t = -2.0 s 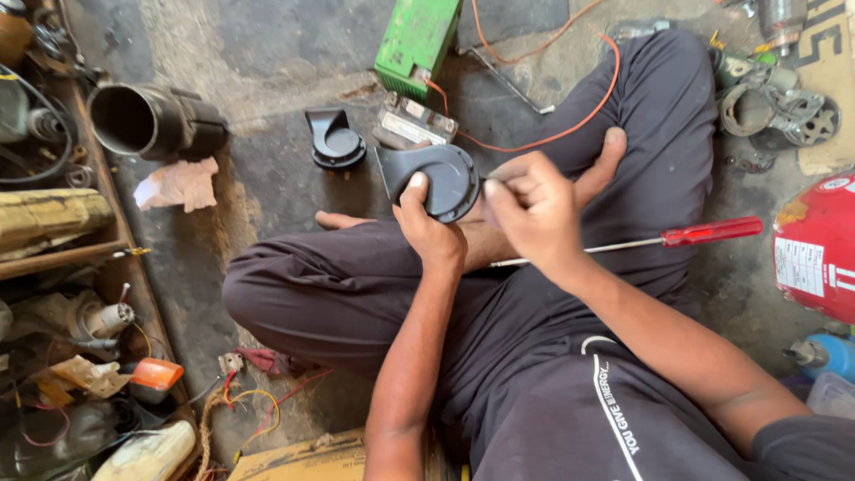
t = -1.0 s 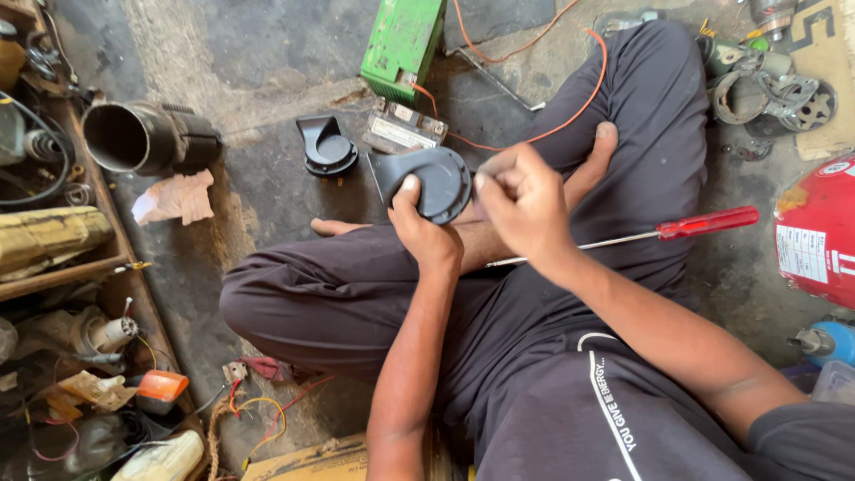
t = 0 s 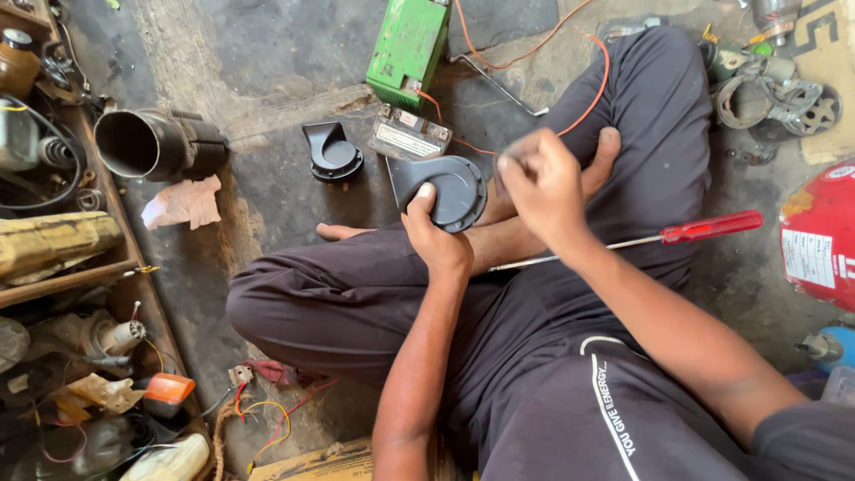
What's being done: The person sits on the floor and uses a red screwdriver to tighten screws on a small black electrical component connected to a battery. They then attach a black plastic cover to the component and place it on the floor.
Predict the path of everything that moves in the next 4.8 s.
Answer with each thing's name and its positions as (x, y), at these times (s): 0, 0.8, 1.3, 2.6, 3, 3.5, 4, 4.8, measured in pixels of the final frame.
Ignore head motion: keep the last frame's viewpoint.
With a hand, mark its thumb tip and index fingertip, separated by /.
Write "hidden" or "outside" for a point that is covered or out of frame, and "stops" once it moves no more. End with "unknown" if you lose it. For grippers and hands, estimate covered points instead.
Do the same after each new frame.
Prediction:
black snail horn: (444, 190) (435, 180) (445, 187) (423, 199) (405, 204) (420, 212) (447, 183) (435, 188)
small dark reddish sandpaper piece: (506, 160) (487, 178) hidden (530, 172) (472, 137) (460, 125) stops
left hand: (424, 185)/(430, 159) (416, 181)/(428, 162) (426, 186)/(439, 162) (402, 194)/(424, 159) (380, 205)/(411, 165) (397, 212)/(419, 170) (426, 183)/(440, 156) (406, 191)/(417, 141)
right hand: (496, 163)/(505, 162) (495, 171)/(504, 168) (498, 170)/(507, 170) (526, 155)/(535, 152) (524, 157)/(525, 134) (474, 226)/(476, 210) (484, 220)/(475, 213) (479, 224)/(485, 217)

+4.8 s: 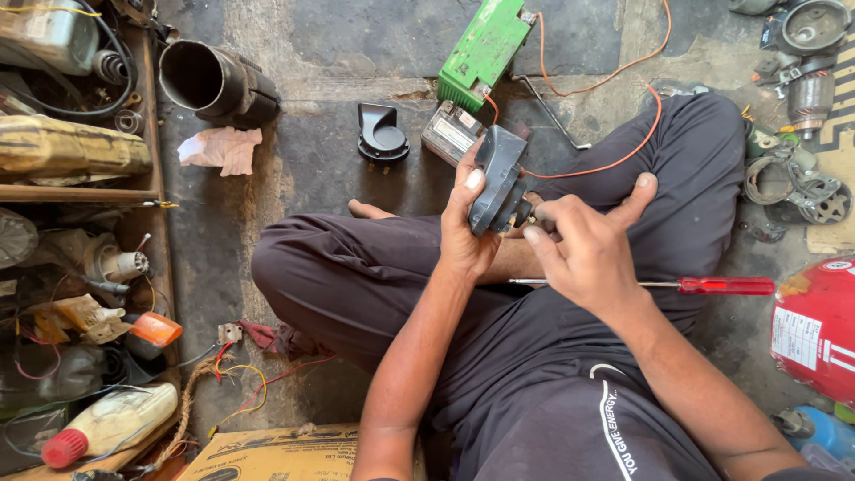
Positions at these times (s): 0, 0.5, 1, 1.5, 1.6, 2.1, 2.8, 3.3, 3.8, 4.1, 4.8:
black snail horn: (498, 182) (503, 182) (508, 185) (465, 174) (457, 178) (439, 174) (476, 197) (447, 178) (445, 182) (453, 187) (457, 177)
metal offset ring wrench: (549, 112) (549, 112) (549, 112) (549, 112) (548, 108) (565, 132) (556, 198) (510, 273) (558, 208) (549, 208) (497, 283)
left hand: (475, 176)/(488, 135) (486, 182)/(489, 136) (497, 187)/(500, 141) (433, 161)/(477, 141) (418, 160)/(466, 141) (397, 157)/(460, 130) (445, 165)/(492, 155) (410, 166)/(441, 135) (406, 163)/(454, 157) (417, 162)/(473, 158) (448, 187)/(423, 133)
right hand: (536, 224)/(545, 218) (542, 216)/(540, 223) (547, 216)/(540, 229) (556, 130)/(564, 136) (551, 128)/(564, 112) (556, 144)/(550, 133) (567, 207)/(563, 193) (517, 271)/(502, 278) (571, 229)/(566, 218) (564, 220)/(555, 201) (510, 269)/(488, 290)

